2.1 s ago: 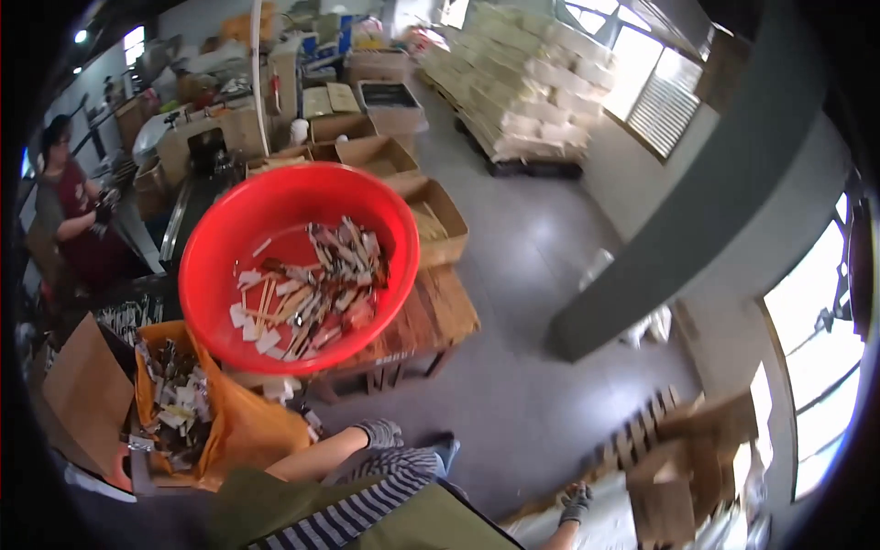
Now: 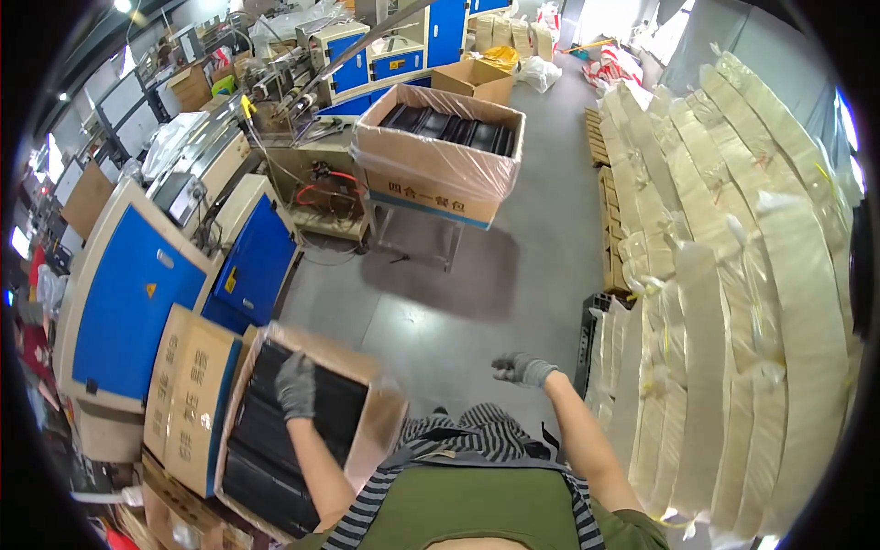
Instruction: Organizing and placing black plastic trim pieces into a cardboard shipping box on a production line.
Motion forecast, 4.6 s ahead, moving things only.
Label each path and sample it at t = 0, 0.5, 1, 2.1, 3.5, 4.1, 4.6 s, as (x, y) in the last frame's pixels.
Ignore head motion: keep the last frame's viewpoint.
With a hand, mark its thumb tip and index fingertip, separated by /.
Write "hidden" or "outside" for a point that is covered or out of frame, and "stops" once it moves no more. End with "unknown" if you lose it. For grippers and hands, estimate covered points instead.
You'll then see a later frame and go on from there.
stack of black plastic spoons: hidden (449, 129) (435, 138) (441, 143) (361, 51) (363, 63) (386, 65)
left hand: (309, 365)/(306, 356) (407, 219)/(406, 214) (433, 144)/(433, 140) (437, 156)/(431, 146) (367, 53)/(363, 40) (369, 42)/(352, 62) (378, 55)/(365, 60)
right hand: (497, 370)/(495, 359) (492, 132)/(495, 125) (432, 123)/(440, 117) (431, 136)/(436, 117) (362, 48)/(364, 46) (370, 44)/(356, 56) (392, 56)/(399, 53)

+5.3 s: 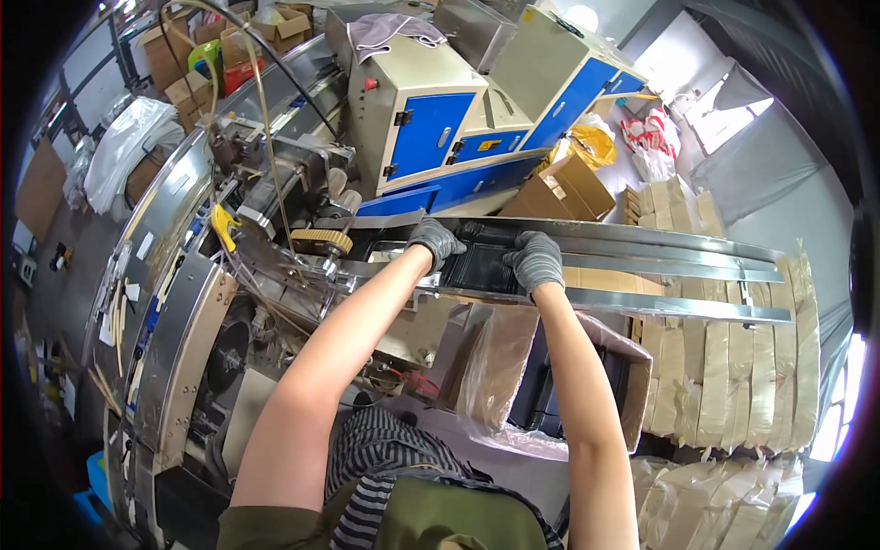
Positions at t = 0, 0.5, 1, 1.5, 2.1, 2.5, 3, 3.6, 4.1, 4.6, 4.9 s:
stack of black plastic spoons: (484, 264) (487, 264) (484, 258) (495, 264) (489, 253) (490, 250) (488, 250) (487, 250) (468, 249) (441, 243) (429, 247)
small bunch of black plastic spoons: hidden hidden hidden hidden (375, 234) (391, 241) (394, 242) (386, 244) (378, 239) (388, 239) (390, 245)
left hand: (457, 250)/(445, 248) (471, 257)/(461, 257) (476, 255)/(474, 254) (462, 255)/(458, 250) (376, 247)/(363, 235) (372, 246)/(373, 242) (379, 243)/(378, 240) (378, 237)/(382, 227) (362, 249)/(363, 245) (370, 246)/(370, 246) (378, 257)/(373, 252)
right hand: (505, 257)/(517, 245) (507, 255)/(520, 251) (475, 262)/(532, 249) stops

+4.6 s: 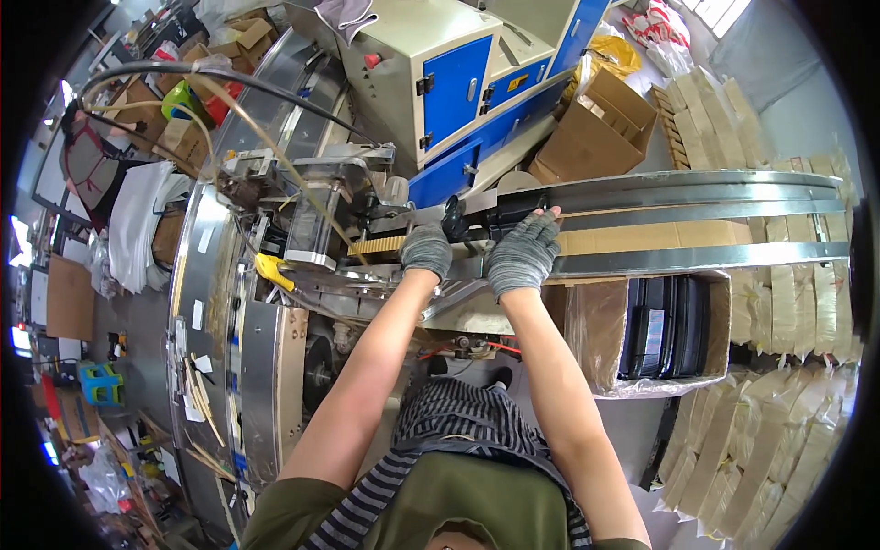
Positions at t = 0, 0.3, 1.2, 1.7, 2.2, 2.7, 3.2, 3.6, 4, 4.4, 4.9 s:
stack of black plastic spoons: (514, 216) (502, 222) (521, 231) (494, 233) (476, 244) (390, 249) (404, 247) (417, 246) (438, 244) stops
small bunch of black plastic spoons: (452, 223) (455, 227) (499, 213) (476, 225) (459, 308) (432, 373) (399, 386) (418, 369) (409, 369) (430, 355) (411, 356)
left hand: (436, 236)/(435, 235) (447, 244)/(440, 239) (479, 234)/(477, 233) (461, 250)/(459, 246) (466, 326)/(452, 301) (440, 385)/(432, 370) (413, 391)/(407, 377) (426, 381)/(413, 379) (420, 375)/(413, 365) (442, 371)/(441, 363) (427, 369)/(429, 370)
right hand: (496, 239)/(544, 210) (488, 240)/(536, 211) (518, 235)/(519, 215) (496, 241)/(492, 227) (481, 236)/(484, 231) (383, 231)/(381, 226) (383, 222)/(388, 216) (385, 218)/(388, 209) (460, 218)/(461, 214) (491, 228)/(496, 226) (468, 236)/(474, 229)

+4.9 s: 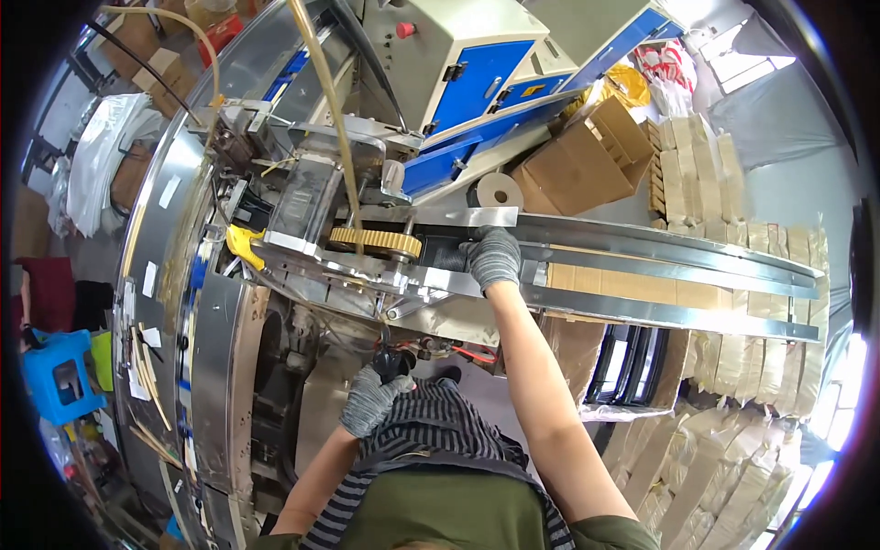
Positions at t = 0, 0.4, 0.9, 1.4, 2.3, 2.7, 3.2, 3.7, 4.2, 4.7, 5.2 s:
small bunch of black plastic spoons: (392, 363) (407, 340) (443, 354) (466, 383) (464, 434) (476, 420) (461, 394) (468, 411) (483, 420) (489, 411) (492, 396)
left hand: (409, 379)/(409, 379) (426, 355)/(425, 351) (465, 376)/(464, 356) (481, 409)/(479, 383) (483, 455)/(490, 447) (483, 429)/(468, 417) (465, 403)/(463, 390) (472, 416)/(467, 404) (484, 438)/(475, 432) (483, 411)/(482, 390) (489, 371)/(495, 350)
right hand: (467, 244)/(473, 237) (472, 258)/(476, 245) (450, 369)/(453, 330) (493, 371)/(490, 358) (482, 406)/(466, 403) (470, 414)/(459, 401) (469, 389)/(456, 380) (457, 411)/(459, 404) (482, 407)/(480, 401) (493, 426)/(497, 413) (505, 384)/(518, 368)

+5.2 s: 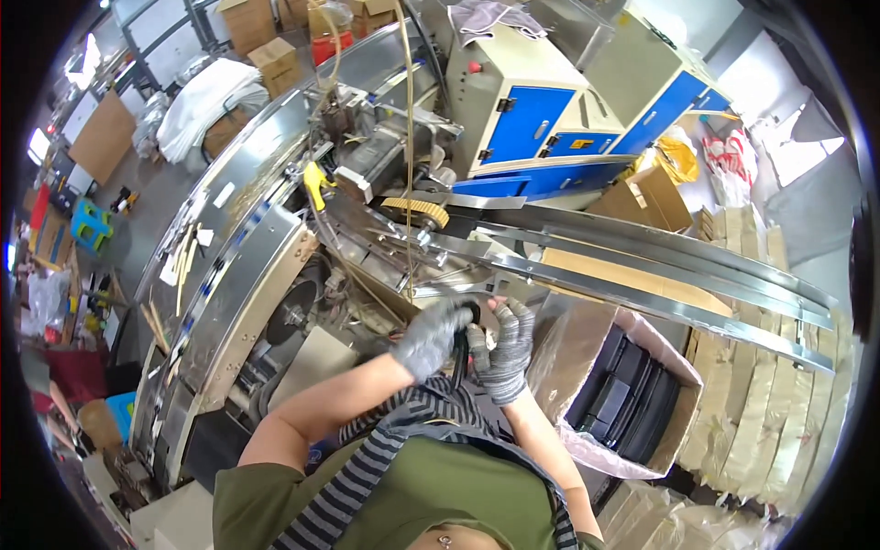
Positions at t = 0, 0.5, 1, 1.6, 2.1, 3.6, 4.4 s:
small bunch of black plastic spoons: (466, 337) (548, 256) (520, 251) (485, 243) hidden hidden hidden
stack of black plastic spoons: hidden hidden hidden hidden (615, 396) (599, 412) (587, 278)
left hand: (470, 314)/(481, 301) (541, 242)/(535, 238) (513, 246)/(510, 244) (490, 279)/(476, 251) (556, 382)/(565, 370) (595, 447)/(586, 441) (615, 240)/(548, 213)
right hand: (480, 325)/(493, 305) (548, 242)/(555, 241) (517, 244)/(523, 238) (487, 243)/(492, 241) (595, 405)/(606, 396) (586, 409)/(615, 366) (609, 238)/(581, 239)

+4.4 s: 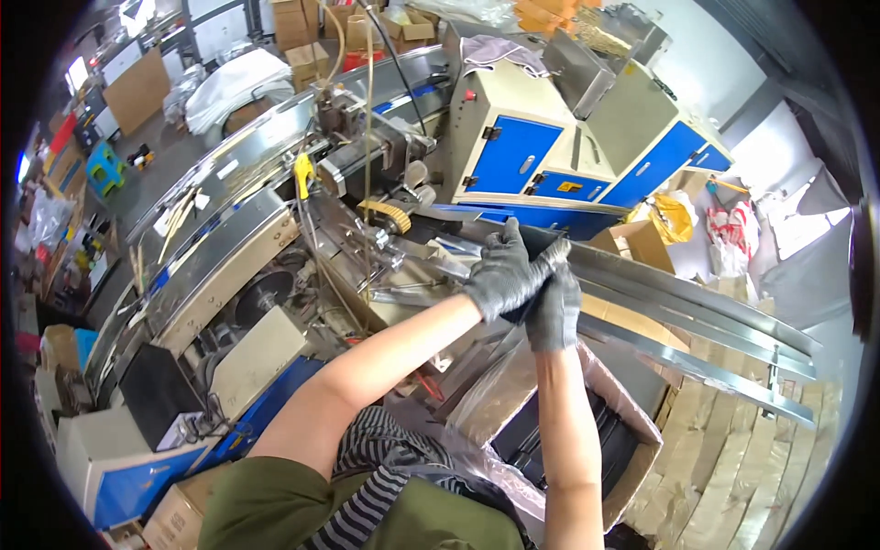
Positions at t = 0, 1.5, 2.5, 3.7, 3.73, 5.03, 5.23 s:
stack of black plastic spoons: (528, 286) (468, 242) hidden hidden hidden hidden hidden
thin stack of black plastic spoons: hidden hidden (514, 452) (537, 453) (534, 450) (501, 252) (496, 253)
left hand: (562, 251)/(505, 223) (441, 263)/(450, 258) (461, 430)/(465, 421) (513, 461)/(519, 428) (520, 457)/(526, 423) (498, 277)/(495, 254) (493, 281)/(489, 255)
right hand: (560, 254)/(533, 252) (558, 336)/(549, 322) (509, 469)/(512, 444) (553, 448)/(554, 418) (552, 445)/(553, 416) (503, 250)/(516, 252) (500, 248)/(511, 250)

